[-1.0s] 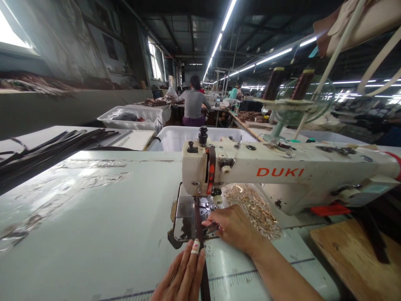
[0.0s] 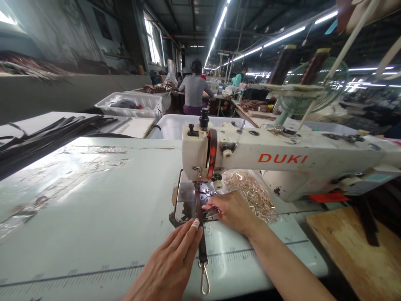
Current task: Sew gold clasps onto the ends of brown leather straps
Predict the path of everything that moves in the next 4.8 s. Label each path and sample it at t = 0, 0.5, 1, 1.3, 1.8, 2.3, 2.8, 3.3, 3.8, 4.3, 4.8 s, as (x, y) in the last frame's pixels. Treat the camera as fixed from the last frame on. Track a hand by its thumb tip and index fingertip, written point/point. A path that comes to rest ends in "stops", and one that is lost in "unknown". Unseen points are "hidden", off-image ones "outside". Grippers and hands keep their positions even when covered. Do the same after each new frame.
brown leather strap with gold clasp: (199, 214) (198, 202) (197, 194) (197, 190) (191, 194) (174, 192) (167, 225) (162, 233) (161, 238) (168, 232) (163, 233)
thread snips: hidden hidden hidden hidden hidden (213, 256) (192, 293) outside outside (196, 300) outside
left hand: (200, 294)/(201, 231) (194, 219)/(204, 222) (194, 196)/(199, 198) (192, 191)/(197, 192) (185, 195)/(193, 191) (167, 247)/(167, 257) outside outside outside outside outside
right hand: (205, 207)/(210, 208) (205, 207)/(210, 210) (207, 207)/(211, 210) (206, 208)/(211, 211) (205, 210)/(212, 213) (192, 261)/(196, 240) outside/(178, 285) outside outside outside outside

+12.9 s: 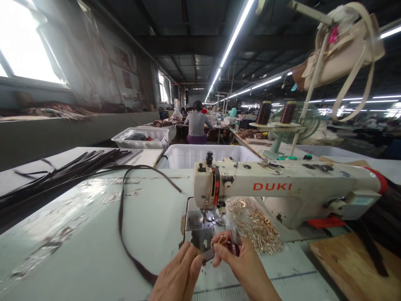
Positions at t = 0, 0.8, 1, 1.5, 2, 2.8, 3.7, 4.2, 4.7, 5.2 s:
brown leather strap: (120, 216) (115, 223) (114, 223) (106, 220) (111, 207) (123, 178) (139, 170) (143, 170) (138, 171) (143, 169)
gold clasp: (222, 241) (211, 258) (207, 267) (209, 266) (212, 266) (205, 240) (205, 241) (204, 240) (205, 236) (205, 233)
thread snips: (236, 241) (233, 250) (233, 252) (231, 259) hidden hidden hidden hidden hidden hidden
left hand: (198, 259)/(203, 266) (200, 263)/(202, 270) (198, 262)/(201, 267) (192, 276)/(194, 286) (189, 268)/(196, 269) (199, 228)/(199, 229) (199, 225)/(206, 224) (201, 223)/(208, 223) unknown
right hand: (215, 244)/(213, 245) (221, 273)/(210, 256) (214, 277)/(205, 262) (214, 264)/(206, 269) (202, 267)/(204, 274) (209, 235)/(202, 237) (209, 233)/(207, 231) (215, 230)/(208, 229) (211, 228)/(208, 228) (214, 232)/(209, 225)

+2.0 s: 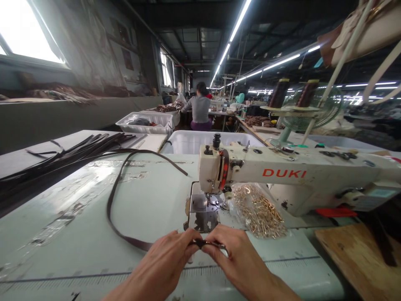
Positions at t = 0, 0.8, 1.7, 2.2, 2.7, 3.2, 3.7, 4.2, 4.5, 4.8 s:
brown leather strap: (115, 186) (126, 159) (143, 152) (146, 152) (141, 152) (146, 151) (144, 152) (144, 151) (142, 151) (140, 150)
gold clasp: (216, 245) (209, 221) (209, 222) (208, 221) (209, 218) (208, 215) (208, 215) (204, 212) (206, 210) (208, 207)
left hand: (193, 245)/(200, 247) (202, 210)/(203, 211) (203, 208)/(210, 207) (205, 206)/(212, 206) unknown
right hand: (206, 246)/(208, 251) (212, 217)/(206, 219) (213, 215)/(210, 214) (219, 213)/(212, 211) (215, 211)/(211, 210) (218, 214)/(212, 208) (222, 210)/(213, 203) (217, 214)/(210, 207) (216, 221)/(206, 215) (205, 212)/(204, 216)

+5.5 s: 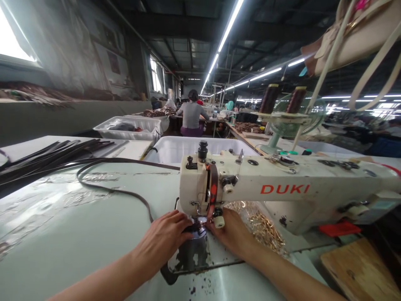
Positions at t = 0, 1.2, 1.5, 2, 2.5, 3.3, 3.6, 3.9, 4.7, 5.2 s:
brown leather strap: (80, 177) (83, 176) (84, 176) (88, 177) (85, 200) (69, 217) (73, 217) (73, 221) (103, 241) (109, 261)
left hand: (192, 233)/(196, 226) (195, 224)/(196, 231) (194, 224)/(197, 230) (194, 226)/(195, 231) (193, 272)/(207, 263) (188, 232)/(194, 232) (196, 264)/(199, 275) (189, 259)/(195, 250) (193, 278)/(199, 242) (192, 286)/(197, 246)
right hand: (214, 221)/(210, 222) (209, 223)/(207, 224) (209, 225)/(206, 225) (208, 229)/(207, 225) (203, 224)/(203, 217) (202, 231)/(198, 225) (202, 235)/(204, 226) (215, 236)/(215, 233) (208, 249)/(202, 245) (208, 250)/(201, 246)

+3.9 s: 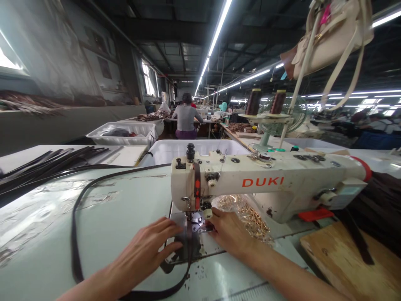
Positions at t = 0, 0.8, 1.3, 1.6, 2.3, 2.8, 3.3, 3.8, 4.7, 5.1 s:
brown leather strap: (74, 222) (103, 239) (109, 256) (105, 259) (192, 261) (192, 283) (194, 281) (193, 264) (194, 263) (193, 260)
left hand: (182, 249)/(188, 241) (188, 266)/(192, 235) (187, 273)/(191, 239) (183, 270)/(191, 240) (186, 272)/(193, 241) (189, 278)/(193, 239) (187, 277)/(194, 241) (186, 278)/(193, 240) (185, 281)/(191, 242) (186, 281)/(192, 241)
right hand: (208, 229)/(208, 226) (200, 241)/(195, 238) (199, 241)/(194, 238) (198, 243)/(194, 239) (198, 244)/(197, 239) (198, 244)/(197, 237) (199, 245)/(197, 241) stops

